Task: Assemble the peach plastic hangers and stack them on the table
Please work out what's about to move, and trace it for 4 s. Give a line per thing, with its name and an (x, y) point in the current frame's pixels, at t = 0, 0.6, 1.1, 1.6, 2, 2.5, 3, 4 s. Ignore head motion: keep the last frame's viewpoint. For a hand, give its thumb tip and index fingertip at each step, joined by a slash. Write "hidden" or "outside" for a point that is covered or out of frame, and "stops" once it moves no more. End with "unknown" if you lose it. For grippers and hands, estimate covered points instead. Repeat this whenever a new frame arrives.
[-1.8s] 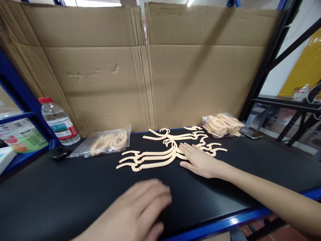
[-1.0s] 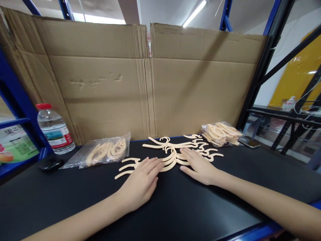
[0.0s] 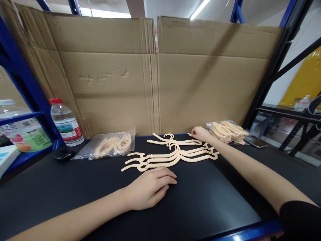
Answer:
peach plastic hanger: (171, 141) (171, 141) (171, 141) (171, 141) (172, 142) (179, 133) (187, 151) (190, 157)
peach hanger end piece: (192, 135) (192, 135) (186, 131) (164, 156) (155, 151) (137, 156) (135, 157) (138, 161)
left hand: (167, 187)/(179, 187) (166, 188)/(179, 188) (165, 178)/(174, 171) (168, 169)/(164, 169) (163, 163)/(161, 160) (151, 167)/(148, 163) (147, 163)/(145, 166) (150, 172)/(146, 174)
right hand: (190, 136)/(190, 134) (189, 135)/(189, 133) (183, 127)/(184, 128) (165, 142)/(160, 141) (180, 145)/(181, 145) (189, 139)/(186, 135) (192, 158)/(193, 161) (194, 160)/(189, 161)

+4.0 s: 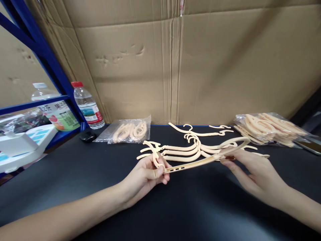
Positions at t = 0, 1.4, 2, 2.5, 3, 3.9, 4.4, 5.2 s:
peach plastic hanger: (220, 156) (220, 154) (218, 158) (219, 160) (216, 167) (203, 149) (199, 153) (200, 148)
peach hanger end piece: (155, 155) (152, 150) (150, 152) (150, 152) (147, 152) (148, 166) (147, 158) (152, 150)
left hand: (168, 168)/(163, 169) (167, 162)/(164, 162) (166, 162)/(161, 163) (166, 165)/(158, 164) (165, 170)/(155, 165) (196, 240)/outside (179, 204)/(189, 178) (181, 194)/(189, 168)
right hand: (226, 160)/(219, 161) (227, 160)/(222, 161) (225, 163)/(220, 164) (227, 165)/(222, 166) (224, 171)/(217, 175) (217, 160)/(210, 156) (214, 161)/(204, 157) (207, 159)/(203, 142)

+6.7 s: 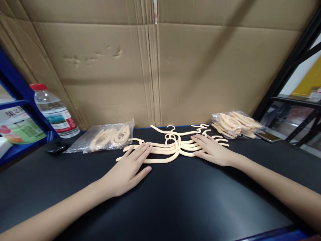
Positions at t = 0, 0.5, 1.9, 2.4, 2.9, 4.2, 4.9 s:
peach hanger end piece: (125, 158) hidden hidden (133, 159) (137, 155) (129, 157) (129, 157)
peach hanger end piece: (201, 126) (201, 126) (201, 126) (201, 126) (201, 126) (202, 126) (191, 119)
left hand: (151, 168)/(155, 148) (147, 158)/(151, 147) (144, 159)/(151, 155) (153, 177)/(164, 169) (155, 180)/(164, 170) (155, 186)/(167, 174) (158, 180)/(166, 166)
right hand: (195, 154)/(190, 139) (203, 153)/(197, 139) (203, 152)/(195, 143) (202, 155)/(195, 144) (202, 156)/(195, 144) (202, 126)/(202, 123) (191, 122)/(189, 120)

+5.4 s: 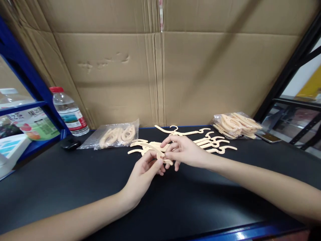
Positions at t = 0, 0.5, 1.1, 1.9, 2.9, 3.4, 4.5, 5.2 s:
peach plastic hanger: (175, 133) (175, 132) (184, 126) (199, 141) (196, 151) (194, 156) (194, 140) (187, 153)
peach hanger end piece: (160, 153) (153, 152) (146, 151) (142, 151) (144, 151) (141, 153) (138, 157) (142, 155)
left hand: (165, 159)/(162, 162) (160, 156)/(157, 160) (159, 159)/(159, 159) (155, 155)/(152, 160) (156, 159)/(150, 161) (155, 161)/(146, 162) (155, 156)/(160, 166) (168, 193)/(174, 169)
right hand: (163, 156)/(161, 149) (184, 134)/(184, 136) (196, 135)/(190, 131) (201, 146)/(203, 156) (200, 154)/(197, 161) (199, 158)/(196, 165) (196, 146)/(196, 145) (194, 157)/(189, 156)

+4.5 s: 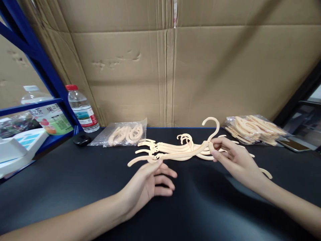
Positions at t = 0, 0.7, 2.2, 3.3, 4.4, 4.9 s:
stack of peach hangers: (192, 146) (192, 146) (189, 137) stops
peach plastic hanger: (194, 154) (194, 154) (189, 140) stops
peach plastic hanger: (208, 143) (199, 157) (189, 143) stops
peach hanger end piece: (147, 151) (147, 151) (147, 141) stops
peach hanger end piece: (147, 159) (151, 156) (146, 143) (149, 145) stops
left hand: (165, 158)/(169, 169) (177, 200)/(184, 173) (174, 148)/(174, 138) (170, 174)/(179, 163) stops
right hand: (211, 150)/(210, 149) (206, 162)/(200, 160) (193, 146)/(192, 134) (201, 158)/(194, 158) (209, 168)/(197, 160) (208, 168)/(197, 161)

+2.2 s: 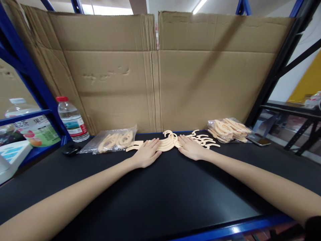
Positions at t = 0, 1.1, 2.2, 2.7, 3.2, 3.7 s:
left hand: (161, 151)/(162, 142) (157, 173)/(165, 163) stops
right hand: (179, 148)/(178, 138) (184, 157)/(178, 158) (190, 165)/(181, 160) stops

